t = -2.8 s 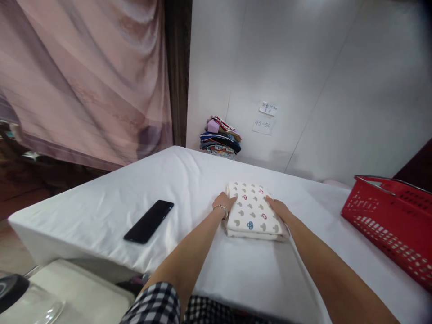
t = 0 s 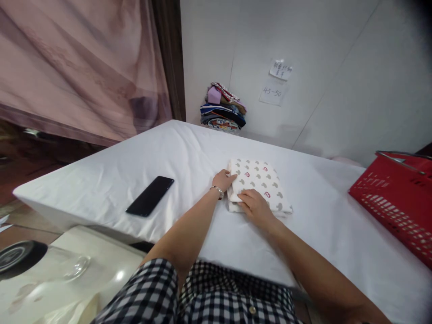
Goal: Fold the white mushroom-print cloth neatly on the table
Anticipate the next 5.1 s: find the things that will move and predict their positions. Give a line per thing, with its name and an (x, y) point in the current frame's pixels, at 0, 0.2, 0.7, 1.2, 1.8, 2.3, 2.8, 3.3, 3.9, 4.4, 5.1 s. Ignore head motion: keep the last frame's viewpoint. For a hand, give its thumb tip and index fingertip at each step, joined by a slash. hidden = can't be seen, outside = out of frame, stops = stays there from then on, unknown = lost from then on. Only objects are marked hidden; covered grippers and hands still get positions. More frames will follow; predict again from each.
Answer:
left hand: (236, 176)/(230, 174) (235, 177)/(230, 174) (232, 172)/(229, 174) (239, 191)/(229, 198) (235, 198)/(225, 201) (245, 183)/(240, 174) (241, 183)/(239, 175) (236, 177)/(230, 169) (232, 181)/(229, 171) stops
right hand: (240, 203)/(235, 199) (240, 206)/(235, 204) (241, 208)/(235, 204) (243, 208)/(238, 206) (246, 203)/(239, 200) (244, 207)/(237, 205) (264, 179)/(265, 173) (271, 171)/(271, 176) (268, 174)/(269, 176) (233, 170)/(234, 162) (237, 185)/(234, 177)

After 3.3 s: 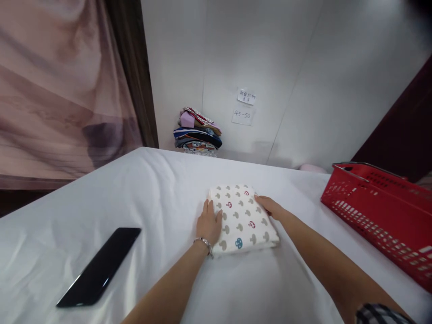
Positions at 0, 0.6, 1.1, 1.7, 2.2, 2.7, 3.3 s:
white mushroom-print cloth: (240, 217) (242, 217) (239, 218) (238, 216) (240, 217) (261, 218) (263, 214)
left hand: (219, 211)/(212, 201) (215, 216)/(211, 203) (213, 217)/(212, 203) (213, 216)/(211, 203) (213, 215)/(210, 202) (240, 234)/(238, 223) (226, 219)/(229, 215)
right hand: (254, 196)/(254, 200) (251, 199)/(253, 199) (214, 202)/(215, 192) (221, 221)/(217, 210) (255, 209)/(260, 200) unknown

